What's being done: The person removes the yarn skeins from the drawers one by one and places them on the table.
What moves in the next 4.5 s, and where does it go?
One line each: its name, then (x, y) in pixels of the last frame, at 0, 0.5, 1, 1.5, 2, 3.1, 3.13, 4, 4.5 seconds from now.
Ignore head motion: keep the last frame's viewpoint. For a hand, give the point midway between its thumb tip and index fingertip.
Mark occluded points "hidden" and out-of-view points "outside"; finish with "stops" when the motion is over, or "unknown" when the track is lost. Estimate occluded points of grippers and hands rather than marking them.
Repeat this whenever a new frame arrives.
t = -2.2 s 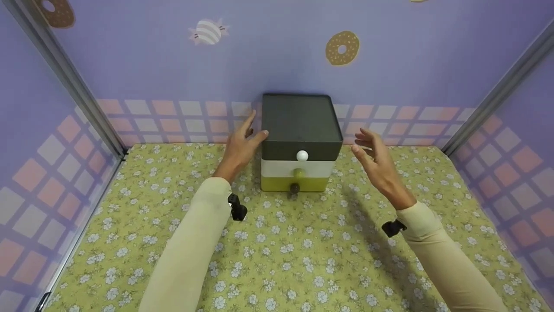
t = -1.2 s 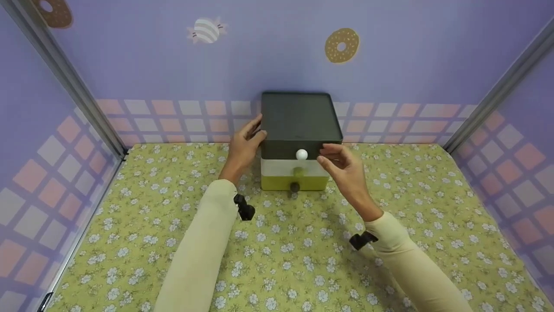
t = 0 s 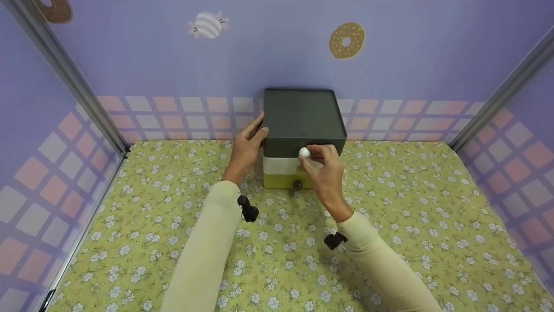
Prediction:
dark gray drawer with white knob: (304, 148) (305, 150) (304, 157) (306, 163) (308, 168) stops
right hand: (300, 149) (300, 152) (300, 159) (302, 168) (304, 176) (315, 157) (314, 157) (308, 161) (306, 161)

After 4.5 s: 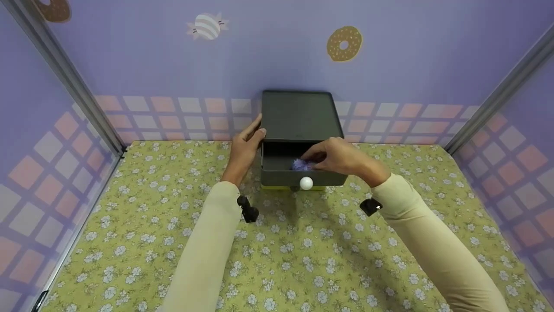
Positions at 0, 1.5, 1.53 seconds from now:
purple yarn skein: (303, 166) (313, 149) (314, 146)
right hand: (303, 162) (315, 142) (315, 142)

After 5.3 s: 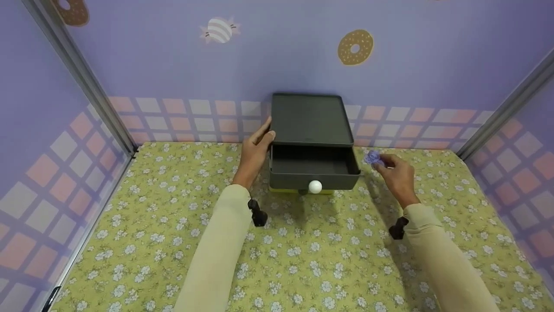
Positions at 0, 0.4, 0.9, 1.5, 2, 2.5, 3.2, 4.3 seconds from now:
purple yarn skein: (373, 159) (372, 164) (371, 169) (369, 174) (369, 175) stops
right hand: (373, 157) (372, 163) (372, 168) (371, 171) (370, 173) (371, 173) (367, 163) (361, 151)

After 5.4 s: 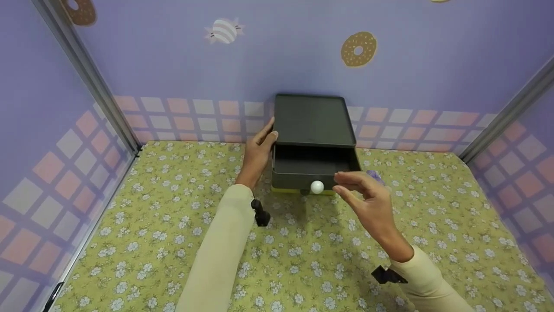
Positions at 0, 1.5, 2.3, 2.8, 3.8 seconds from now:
dark gray drawer with white knob: (316, 173) (316, 173) (314, 164) (313, 159) (313, 152)
right hand: (334, 180) (315, 185) (313, 172) (312, 165) (311, 156)

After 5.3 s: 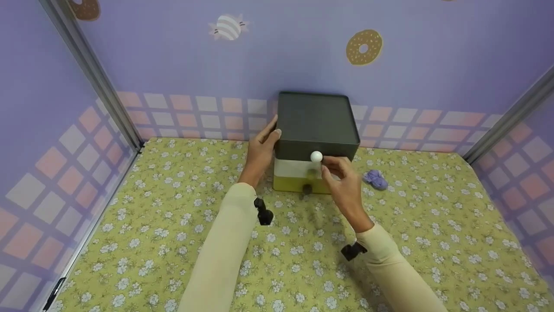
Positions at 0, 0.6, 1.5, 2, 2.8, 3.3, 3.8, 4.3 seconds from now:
white drawer with yellow knob: (312, 169) (312, 169) (312, 170) (312, 171) (313, 176) (313, 180) (314, 185) (315, 188)
right hand: (319, 161) (312, 169) (308, 171) (308, 173) (309, 179) (310, 185) (311, 193) (311, 198)

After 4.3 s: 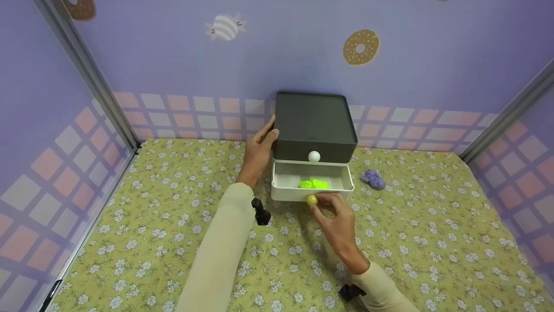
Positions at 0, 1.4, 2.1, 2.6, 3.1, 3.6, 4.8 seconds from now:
neon green yarn skein: (314, 185) (314, 185) (314, 185) (310, 186) (311, 185) (310, 184) (330, 178)
right hand: (309, 197) (318, 186) (312, 181) (311, 181) (312, 182) (311, 182) (329, 174)

